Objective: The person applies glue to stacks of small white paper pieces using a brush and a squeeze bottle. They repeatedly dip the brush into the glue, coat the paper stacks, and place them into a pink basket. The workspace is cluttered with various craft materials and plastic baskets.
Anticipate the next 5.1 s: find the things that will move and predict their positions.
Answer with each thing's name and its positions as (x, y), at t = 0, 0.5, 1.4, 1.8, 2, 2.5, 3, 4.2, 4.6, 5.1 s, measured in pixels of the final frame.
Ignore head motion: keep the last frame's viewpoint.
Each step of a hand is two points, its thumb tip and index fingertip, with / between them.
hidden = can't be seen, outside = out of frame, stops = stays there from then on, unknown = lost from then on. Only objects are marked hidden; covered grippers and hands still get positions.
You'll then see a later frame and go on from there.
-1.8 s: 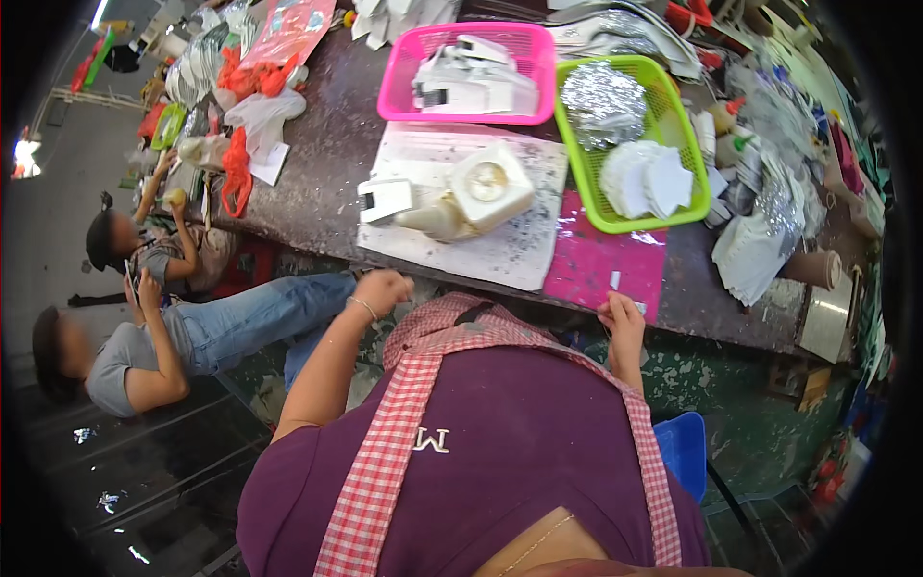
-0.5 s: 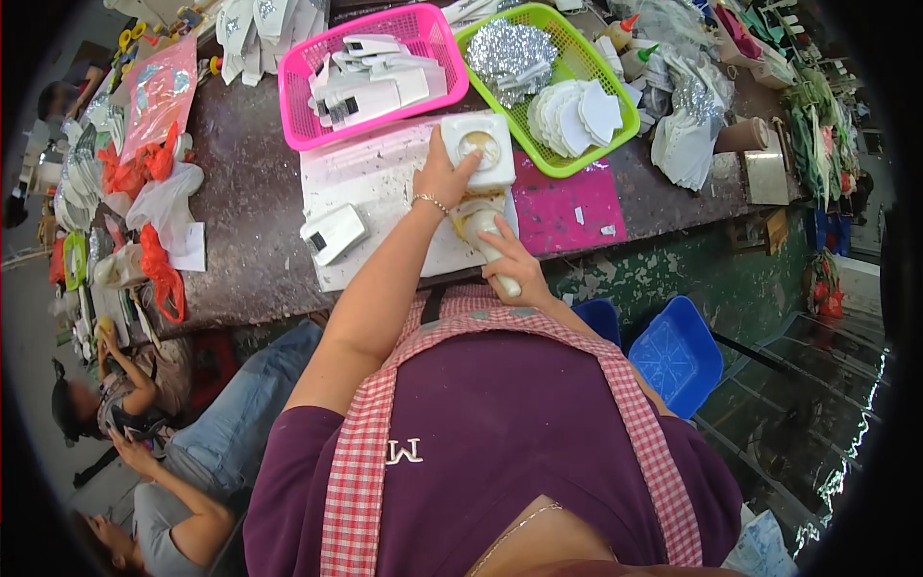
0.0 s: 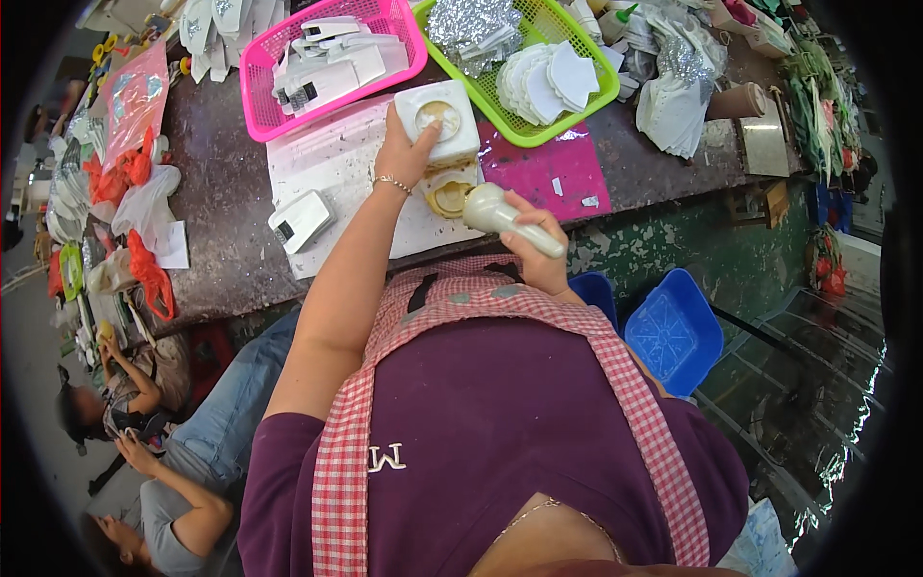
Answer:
cream cone-shaped glue pot cap: (508, 218) (518, 209) (529, 201) (632, 159) (543, 111) (443, 101) stops
wooden glue brush: hidden (474, 191) (489, 187) (497, 185) (495, 187) (453, 177) stops
large bundle of white and silver glitter pieces: (678, 95) (678, 95) (678, 95) (678, 95) (678, 95) (678, 95) (678, 95) (702, 81) outside outside
left hand: (437, 126)/(404, 100) (428, 133)/(396, 112) (488, 199)/(491, 189) (483, 196)/(475, 194) (484, 197)/(476, 194) (453, 193)/(439, 192) (440, 204)/(410, 181) (711, 94)/(685, 75) outside outside
right hand: (506, 236)/(516, 223) (542, 203)/(532, 193) (560, 188)/(543, 187) (672, 163)/(655, 153) (559, 96)/(556, 83) (487, 140)/(501, 98) (635, 157)/(634, 151) (718, 105)/(731, 93) outside outside

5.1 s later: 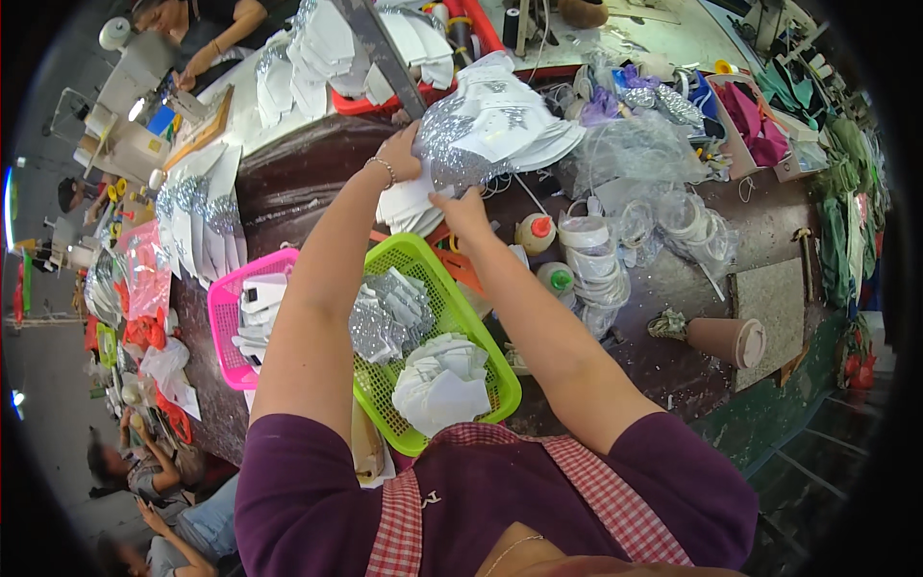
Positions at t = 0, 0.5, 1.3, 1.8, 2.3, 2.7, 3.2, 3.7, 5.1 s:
stack of white pieces with black labels: (266, 447) (266, 447) (286, 428) (289, 428) (271, 452) (242, 487) (243, 493) (248, 495) (271, 501)
left hand: (418, 166)/(420, 126) (299, 310)/(287, 277) (275, 431)/(262, 415) (288, 433)/(270, 416) (278, 462)/(265, 446) (239, 495)/(244, 460) (232, 508)/(242, 473) (239, 504)/(249, 473) (267, 510)/(280, 482)
right hand: (429, 197)/(455, 178) (440, 322)/(435, 300) (362, 481)/(376, 485) (293, 432)/(308, 419) (274, 462)/(279, 438) (241, 505)/(245, 490) (252, 510)/(259, 491) (253, 510)/(261, 491) (345, 476)/(360, 459)

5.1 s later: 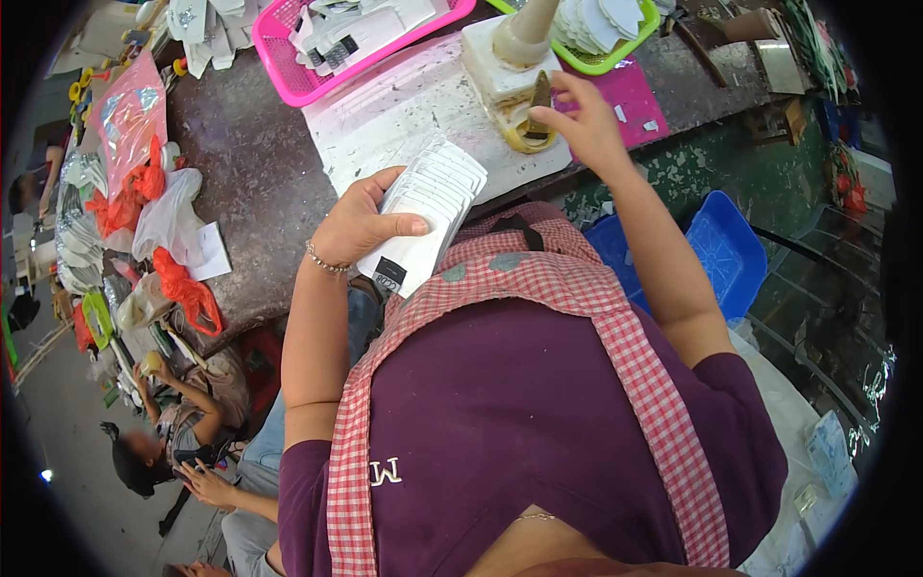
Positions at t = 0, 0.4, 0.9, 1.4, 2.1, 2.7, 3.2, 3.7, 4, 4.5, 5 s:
wooden glue brush: (539, 105) (558, 129) (566, 127) (545, 140) (560, 131) (529, 143) (525, 156) (519, 144) (515, 135) (498, 131) (461, 154)
stack of white pieces with black labels: (424, 216) (418, 209) (426, 193) (427, 198) (432, 199) (426, 209) (423, 217) (420, 227) (415, 223) (409, 227) (392, 229)
left hand: (428, 226)/(428, 181) (426, 207)/(420, 174) (437, 190)/(427, 162) (438, 195)/(430, 164) (449, 199)/(444, 153) (445, 207)/(444, 161) (440, 218)/(438, 170) (440, 235)/(442, 169) (420, 222)/(432, 162) (400, 230)/(414, 163) (386, 228)/(386, 167)
right hand: (539, 110)/(552, 77) (555, 139)/(556, 123) (578, 119)/(569, 124) (540, 136)/(542, 123) (572, 141)/(563, 122) (542, 163)/(532, 138) (535, 178)/(525, 151) (529, 141)/(516, 131) (524, 148)/(512, 124) (509, 144)/(495, 121) (479, 167)/(468, 155)

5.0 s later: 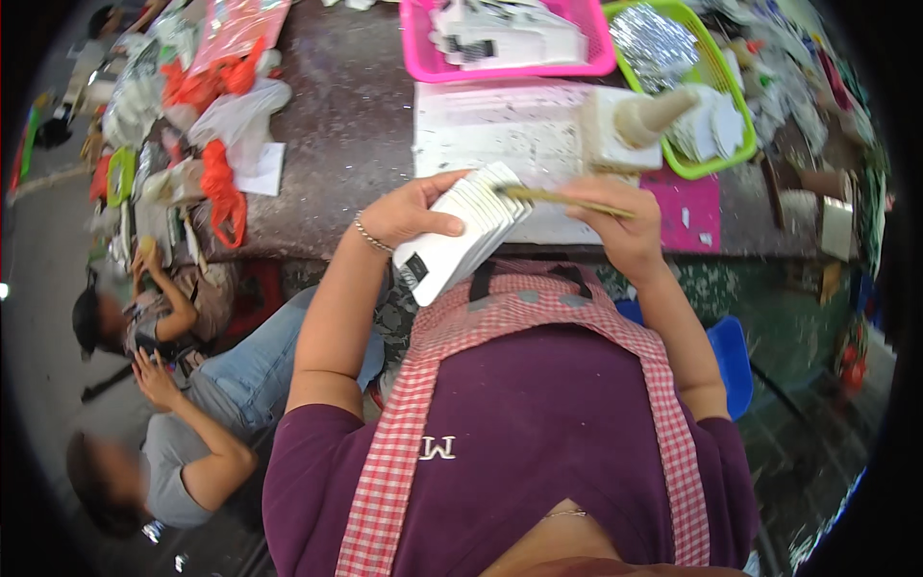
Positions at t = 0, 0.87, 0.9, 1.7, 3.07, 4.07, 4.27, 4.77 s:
wooden glue brush: (562, 199) (645, 215) (648, 215) (638, 224) hidden (644, 206) stops
stack of white pieces with black labels: (459, 231) (325, 105) (326, 106) (315, 102) stops
loose stack of white pieces with black labels: (499, 48) (499, 48) (499, 48) (511, 52) (488, 151) (476, 164) stops
thick stack of white pieces with black labels: hidden (556, 48) (556, 48) (556, 48) (530, 48) (448, 77) (441, 108) (433, 102)
left hand: (464, 230)/(481, 175) (321, 102)/(312, 95) (323, 97)/(312, 91) (501, 74)/(480, 30) (480, 170)/(475, 133) (438, 106)/(406, 64) (450, 128)/(413, 87) (414, 115)/(402, 94)
right hand: (572, 217)/(567, 202) (649, 208)/(646, 201) (653, 210)/(650, 203) (636, 220)/(657, 214) (551, 68)/(544, 36) (449, 101)/(457, 62) (449, 143)/(453, 97) (447, 144)/(447, 81)

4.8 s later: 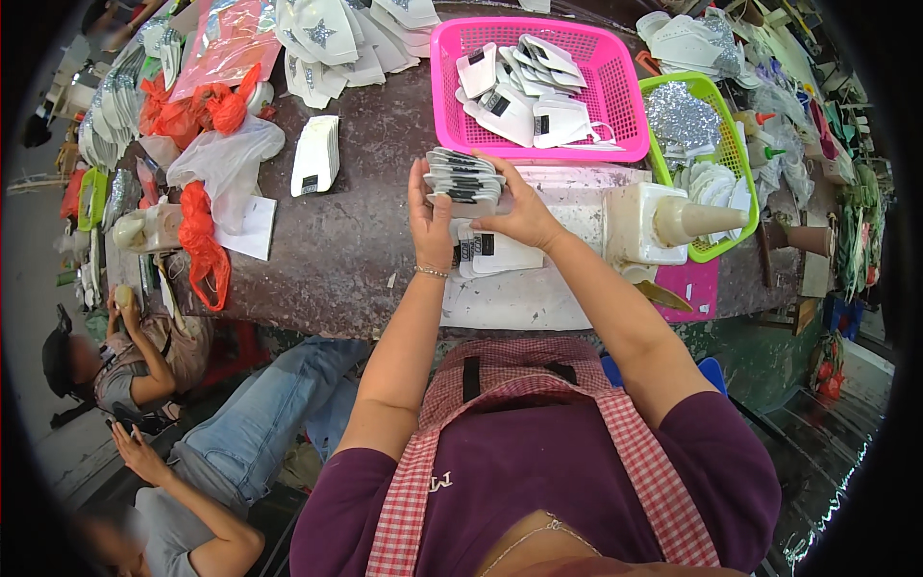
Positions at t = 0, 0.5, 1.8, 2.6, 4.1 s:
thick stack of white pieces with black labels: (463, 179) (469, 186) (552, 169) (520, 193) (500, 328)
single white piece with black label: hidden hidden (482, 64) (512, 107) (512, 107)
left hand: (447, 197)/(423, 162) (431, 185)/(432, 180) (438, 76)/(434, 75) (495, 168)/(505, 162) (490, 347)/(482, 296)
right hand: (474, 227)/(479, 154) (471, 218)/(479, 163) (544, 199)/(553, 163) (507, 212)/(514, 180) (532, 358)/(528, 327)

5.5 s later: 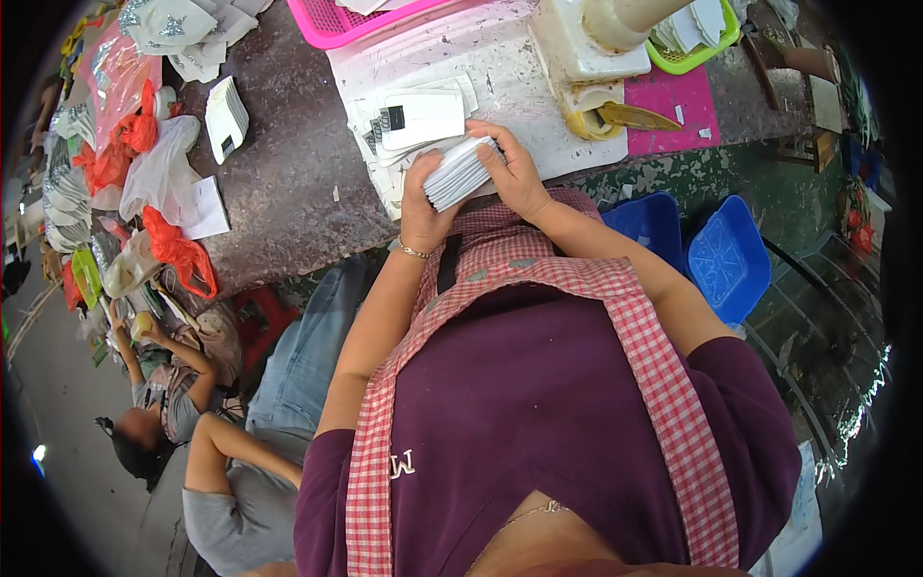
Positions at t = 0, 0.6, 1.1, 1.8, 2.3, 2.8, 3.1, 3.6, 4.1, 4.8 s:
thick stack of white pieces with black labels: (460, 172) (447, 197) (457, 232) (444, 226) (449, 226) (460, 220) (465, 213) (465, 187) (479, 205) (474, 218)
left hand: (467, 194)/(432, 155) (444, 224)/(413, 170) (440, 266)/(432, 198) (427, 262)/(418, 178) (430, 259)/(427, 192) (443, 247)/(425, 178) (449, 239)/(425, 175) (445, 217)/(419, 165) (482, 248)/(432, 148) (477, 266)/(449, 156)
right hand: (477, 149)/(473, 130) (473, 214)/(465, 170) (485, 248)/(476, 208) (479, 240)/(471, 194) (492, 241)/(470, 196) (504, 203)/(480, 189) (509, 194)/(491, 181) (506, 211)/(483, 176) (511, 219)/(481, 192) (502, 237)/(478, 210)

